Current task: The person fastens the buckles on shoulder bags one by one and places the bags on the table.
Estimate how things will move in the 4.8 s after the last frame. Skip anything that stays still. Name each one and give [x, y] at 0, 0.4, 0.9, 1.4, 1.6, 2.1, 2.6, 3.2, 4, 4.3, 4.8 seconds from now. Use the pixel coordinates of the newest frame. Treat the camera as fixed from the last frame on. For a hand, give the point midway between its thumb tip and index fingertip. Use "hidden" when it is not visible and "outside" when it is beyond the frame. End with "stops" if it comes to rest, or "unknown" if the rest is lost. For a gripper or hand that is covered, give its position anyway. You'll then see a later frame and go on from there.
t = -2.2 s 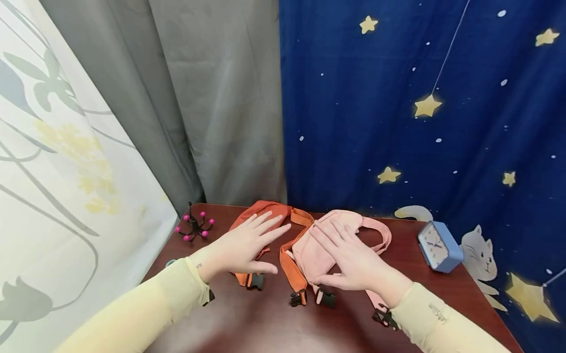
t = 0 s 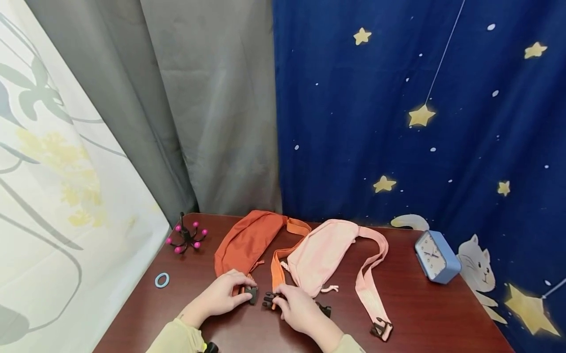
right hand: [267, 301] [268, 292] [261, 292] [258, 293] [258, 294] [255, 293] [254, 288] [252, 287] stops

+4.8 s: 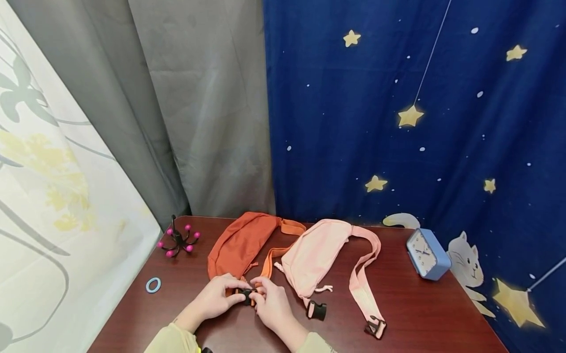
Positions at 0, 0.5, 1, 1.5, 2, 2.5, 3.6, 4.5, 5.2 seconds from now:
left hand: [243, 296] [243, 295] [243, 295] [248, 292] [265, 290] [289, 294] [314, 301] [313, 305] [312, 306]
right hand: [244, 290] [242, 290] [242, 290] [249, 287] [286, 293] [330, 294] [369, 324] [363, 311] [357, 297]

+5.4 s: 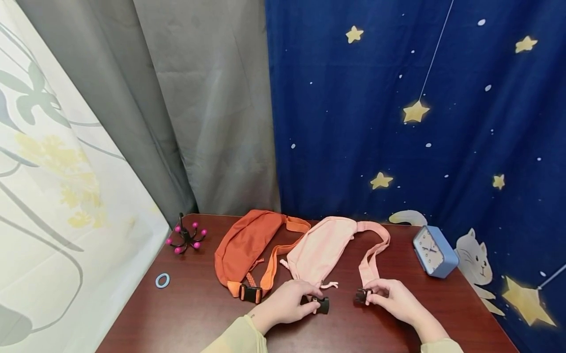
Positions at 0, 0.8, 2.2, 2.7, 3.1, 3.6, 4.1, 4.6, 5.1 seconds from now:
right hand: [361, 295] [349, 295] [328, 300] [328, 300] [327, 300] [325, 300] stops

